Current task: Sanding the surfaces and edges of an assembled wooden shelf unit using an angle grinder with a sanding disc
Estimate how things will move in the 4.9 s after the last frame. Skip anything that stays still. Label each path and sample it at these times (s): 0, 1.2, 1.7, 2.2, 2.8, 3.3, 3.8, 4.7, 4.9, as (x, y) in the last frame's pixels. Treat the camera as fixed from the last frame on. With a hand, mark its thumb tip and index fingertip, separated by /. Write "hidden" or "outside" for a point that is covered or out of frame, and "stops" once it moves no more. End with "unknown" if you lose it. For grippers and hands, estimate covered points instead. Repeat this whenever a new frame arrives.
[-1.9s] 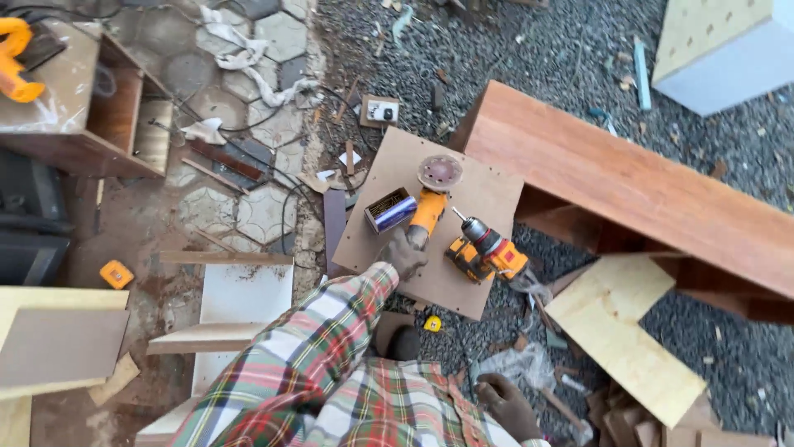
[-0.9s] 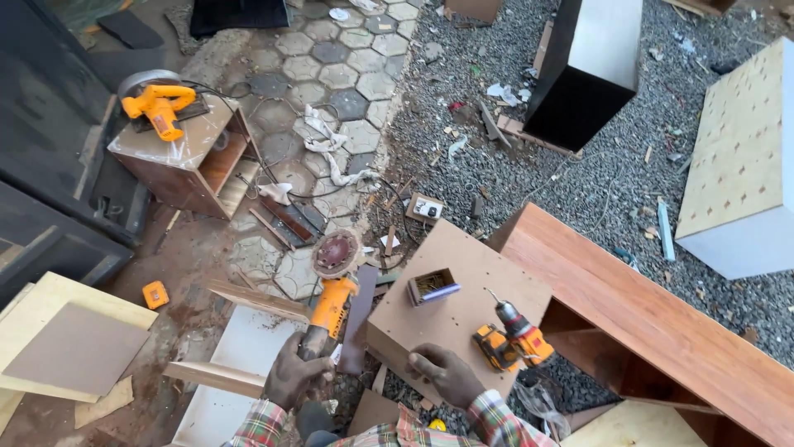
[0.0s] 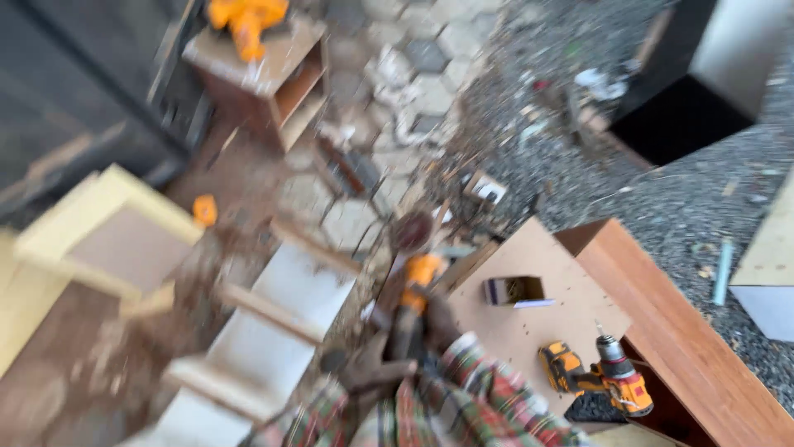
orange angle grinder with sanding disc: (416, 279) (570, 239) (401, 307) (396, 317) (357, 369) (320, 368) (305, 295) (253, 247) (247, 234)
black grinder power cord: (380, 223) (380, 223) (380, 223) (380, 223) (380, 223) (380, 223) (380, 223) (360, 270) (356, 281)
left hand: (414, 366)/(404, 332) (497, 295)/(506, 289) (410, 350)/(396, 350) (429, 360)/(395, 350) (378, 429)/(348, 376) (340, 441)/(336, 403) (346, 335)/(338, 339) (311, 239)/(316, 251) (308, 208)/(312, 223)
right hand: (410, 287)/(408, 290) (571, 240)/(564, 215) (393, 291)/(389, 301) (388, 299)/(382, 312) (346, 355)/(343, 364) (315, 363)/(318, 362) (297, 304)/(305, 303) (257, 258)/(259, 245) (259, 246)/(254, 240)

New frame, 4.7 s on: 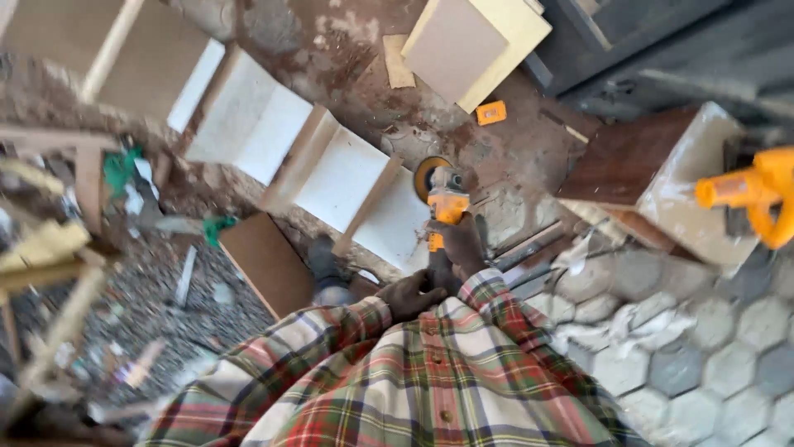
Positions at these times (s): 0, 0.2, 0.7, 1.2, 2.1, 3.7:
orange angle grinder with sanding disc: (443, 214) (459, 205) (462, 208) (468, 202) (429, 181) (408, 197)
black grinder power cord: (414, 284) (404, 278) (411, 257) (423, 227) (409, 237) (396, 227)
left hand: (446, 287)/(433, 278) (483, 279)/(466, 271) (425, 334)/(415, 334) (386, 318)/(380, 317) (382, 355)/(375, 352) (330, 402)/(341, 406)
right hand: (430, 219)/(446, 216) (443, 223)/(451, 210) (462, 224)/(466, 214) (457, 222)/(463, 201) (431, 200)/(431, 184) (412, 217)/(417, 198)

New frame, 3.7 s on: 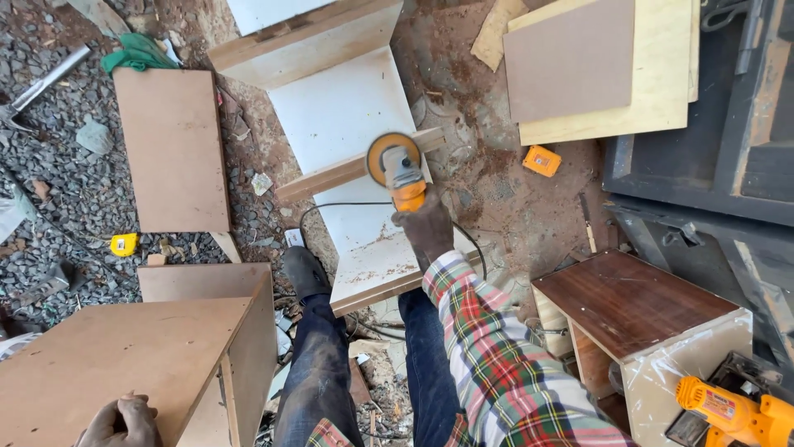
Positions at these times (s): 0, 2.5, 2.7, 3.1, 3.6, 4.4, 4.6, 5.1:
orange angle grinder with sanding disc: (407, 189) (440, 172) (410, 194) (349, 208) (329, 217) (337, 223) (307, 228) (440, 190)
black grinder power cord: (360, 204) (373, 203) (368, 207) (419, 221) (408, 219) (404, 219) (393, 226) (360, 222)
left hand: (129, 392)/(144, 400) (131, 396)/(156, 402) (127, 396)/(148, 402) (128, 401)/(150, 406) (122, 405)/(140, 410) (128, 401)/(145, 408) (133, 405)/(148, 417) (136, 401)/(148, 416)
right hand: (395, 215)/(416, 197) (428, 201)/(444, 184) (395, 218)/(412, 199) (345, 235)/(362, 216) (331, 241)/(343, 222) (339, 242)/(352, 219) (301, 248)/(323, 231) (423, 210)/(433, 196)

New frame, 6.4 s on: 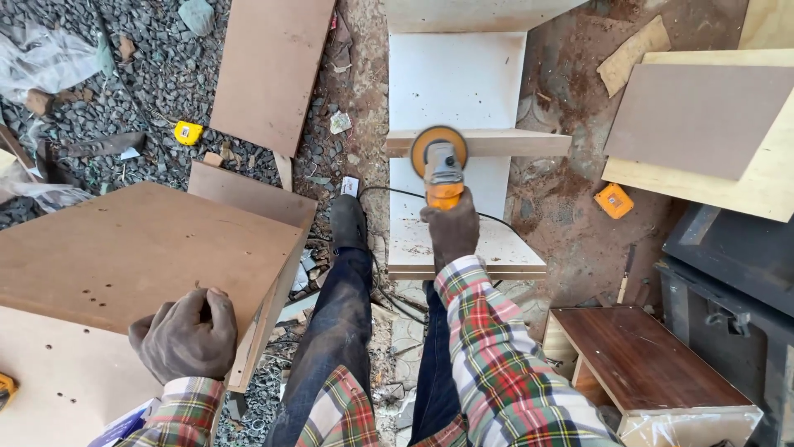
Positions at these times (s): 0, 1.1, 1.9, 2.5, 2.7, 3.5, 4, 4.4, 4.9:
orange angle grinder with sanding disc: (443, 189) (428, 186) (423, 181) (434, 180) (428, 178) (448, 182) (483, 190) (558, 188) (432, 176)
black grinder power cord: (403, 191) (389, 189) (387, 192) (390, 190) (390, 191) (398, 187) (420, 194) (445, 196) (487, 209)
right hand: (426, 211)/(449, 192) (417, 212)/(438, 193) (415, 202)/(435, 184) (419, 203)/(442, 184) (416, 201)/(437, 182) (430, 205)/(456, 186) (462, 211)/(484, 188) (537, 193)/(559, 181) (418, 199)/(438, 181)

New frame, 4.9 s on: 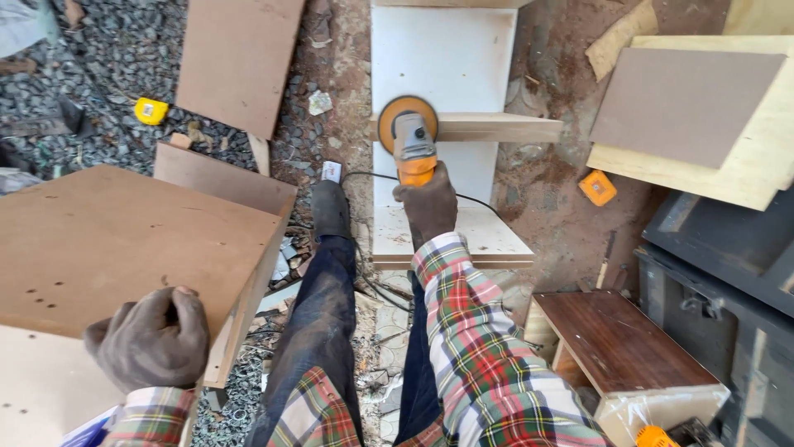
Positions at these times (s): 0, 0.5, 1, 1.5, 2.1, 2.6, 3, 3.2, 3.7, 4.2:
orange angle grinder with sanding disc: (416, 164) (471, 197) (631, 264) (652, 340) (738, 310) (699, 247) (710, 245) (584, 217) (507, 184) (379, 181)
black grinder power cord: (471, 199) (400, 180) (503, 203) (532, 257) (526, 245) (528, 257) (481, 250) (444, 297) (345, 316) (301, 353)
left hand: (176, 290)/(185, 313) (282, 257)/(259, 240) (452, 173)/(412, 132) (552, 186)/(561, 132) (535, 312)/(533, 318) (546, 322)/(543, 319) (466, 213)/(466, 187) (382, 217)/(366, 228) (278, 342)/(270, 333) (255, 328)/(251, 328)
right hand: (401, 188)/(421, 169) (449, 216)/(472, 192) (607, 268)/(619, 262) (641, 337)/(640, 332) (729, 300)/(718, 293) (676, 245)/(683, 237) (684, 245)/(691, 235) (558, 219)/(582, 206) (485, 187)/(508, 178) (360, 201)/(386, 180)

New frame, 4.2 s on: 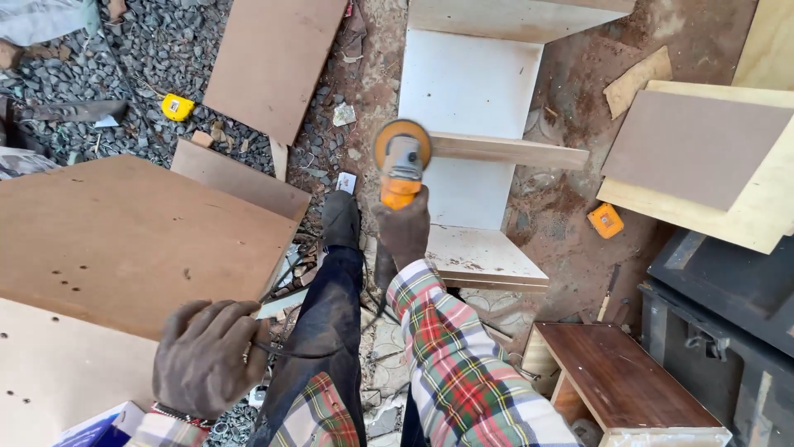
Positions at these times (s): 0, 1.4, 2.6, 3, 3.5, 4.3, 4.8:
orange angle grinder with sanding disc: (399, 189) (526, 333) (487, 313) (450, 317) (516, 315) (417, 316) (424, 317)
black grinder power cord: (310, 354) (301, 347) (314, 370) (306, 369) (321, 367) (302, 364) (303, 367)
left hand: (267, 323)/(261, 324) (230, 292)/(212, 305) (252, 298)/(216, 348) (243, 293)/(206, 339) (250, 298)/(214, 348) (243, 294)/(211, 338) (243, 295)/(214, 340)
right hand: (378, 207)/(406, 188) (505, 347)/(521, 332) (472, 331)/(485, 312) (440, 341)/(454, 316) (490, 327)/(493, 323) (405, 337)/(420, 320) (410, 341)/(426, 321)

